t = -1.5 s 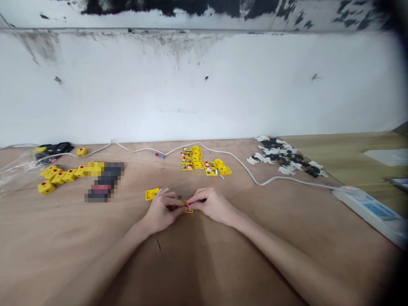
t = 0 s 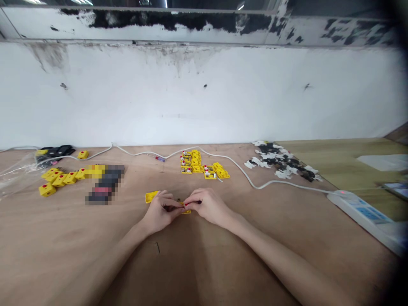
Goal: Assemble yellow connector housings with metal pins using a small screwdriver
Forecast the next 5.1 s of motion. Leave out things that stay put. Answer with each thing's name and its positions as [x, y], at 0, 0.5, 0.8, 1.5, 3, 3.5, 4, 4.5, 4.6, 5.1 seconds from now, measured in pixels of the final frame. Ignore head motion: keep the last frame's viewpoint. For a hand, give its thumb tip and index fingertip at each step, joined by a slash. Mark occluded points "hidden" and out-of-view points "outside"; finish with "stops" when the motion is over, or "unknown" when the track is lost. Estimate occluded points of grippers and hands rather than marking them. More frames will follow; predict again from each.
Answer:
small screwdriver with purple and red handle: [197, 202] [196, 203] [194, 203] [202, 196] [196, 200] [196, 199] [197, 202] [197, 200] [201, 192] [193, 195]
right hand: [187, 204]/[182, 206] [187, 204]/[180, 207] [185, 205]/[180, 208] [186, 199]/[182, 200] [186, 205]/[182, 205] [187, 205]/[182, 207] [188, 207]/[183, 209] [188, 205]/[183, 206] [187, 193]/[184, 194] [192, 179]/[193, 190]

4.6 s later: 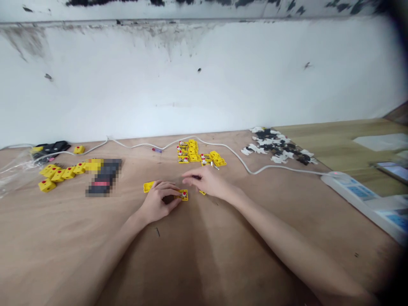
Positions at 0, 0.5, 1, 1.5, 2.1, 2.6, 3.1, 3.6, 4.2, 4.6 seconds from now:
small screwdriver with purple and red handle: [198, 179] [189, 182] [185, 182] [185, 184] [184, 184] [177, 184] [163, 232] [161, 230] [203, 196] [200, 198]
thin metal pin: [158, 232] [158, 232] [158, 232] [158, 232] [158, 232] [158, 232] hidden hidden [189, 198] [188, 197]
right hand: [185, 181]/[181, 182] [187, 166]/[189, 177] [186, 168]/[181, 175] [190, 180]/[181, 173] [184, 184]/[174, 178] [181, 183]/[168, 183] [157, 245]/[163, 240] [162, 246]/[166, 244] [192, 197]/[190, 200] [192, 197]/[185, 199]

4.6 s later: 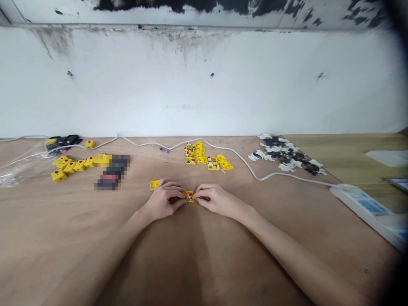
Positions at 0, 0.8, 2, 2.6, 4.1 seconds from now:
yellow connector housing with red button: [189, 196] [189, 197] [189, 203] [192, 204] [188, 203]
small screwdriver with purple and red handle: [207, 199] hidden [232, 187] stops
left hand: [186, 201]/[186, 201] [187, 201]/[186, 201] [180, 208]/[182, 189] [191, 210]/[197, 202] [170, 192]/[176, 186]
right hand: [197, 198]/[191, 199] [197, 199]/[191, 203] [207, 202]/[200, 197] [203, 207]/[195, 208] [223, 188]/[214, 185]

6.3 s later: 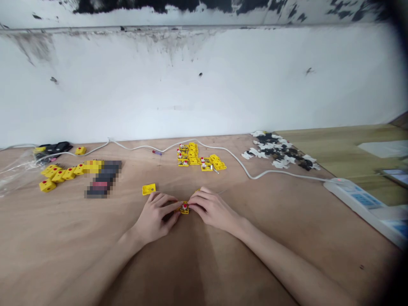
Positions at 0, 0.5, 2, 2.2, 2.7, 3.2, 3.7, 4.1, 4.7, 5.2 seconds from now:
small yellow cover plate with hole: [198, 193] [198, 193] [198, 198] [200, 197] [199, 201] hidden hidden hidden hidden hidden
left hand: [178, 212]/[186, 205] [179, 212]/[187, 205] [161, 204]/[162, 188] [160, 202]/[162, 194] [175, 216]/[182, 197] [182, 215]/[188, 209] [182, 216]/[188, 210] [181, 216]/[188, 206] [181, 215]/[186, 203] [182, 215]/[188, 209]
right hand: [190, 205]/[187, 207] [193, 205]/[188, 207] [201, 203]/[199, 202] [203, 200]/[196, 192] [213, 205]/[195, 194] [194, 206]/[190, 206] stops

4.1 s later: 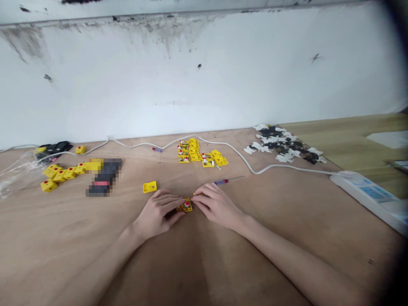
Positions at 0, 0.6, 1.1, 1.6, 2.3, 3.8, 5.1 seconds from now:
left hand: [183, 213]/[189, 203] [183, 213]/[188, 200] [184, 212]/[189, 206] [184, 212]/[189, 207] [184, 212]/[189, 207] [174, 205]/[188, 204] [182, 225]/[188, 221]
right hand: [196, 201]/[192, 202] [197, 203]/[190, 204] [198, 203]/[190, 203] [200, 206]/[195, 206] [204, 206]/[192, 206] [197, 214]/[195, 217] [192, 226]/[187, 223]

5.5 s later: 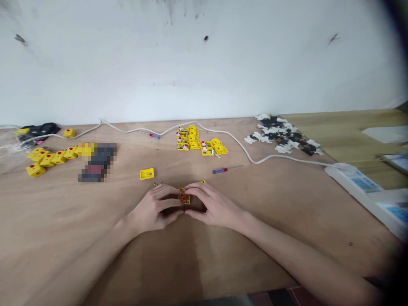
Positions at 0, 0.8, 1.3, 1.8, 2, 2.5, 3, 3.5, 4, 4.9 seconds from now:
left hand: [181, 212]/[186, 207] [179, 207]/[185, 203] [182, 211]/[188, 198] [180, 207]/[188, 191] [183, 211]/[186, 194] [182, 209]/[188, 198] [183, 209]/[188, 197] [184, 210]/[185, 197] [185, 209]/[184, 204] [184, 213]/[182, 209]
right hand: [188, 211]/[184, 196] [191, 210]/[182, 189] [189, 211]/[183, 187] [203, 193]/[202, 190] [191, 213]/[195, 204] [193, 207]/[194, 206] [194, 202]/[190, 204] [195, 202]/[189, 206] [197, 202]/[194, 204] [197, 198]/[197, 201]

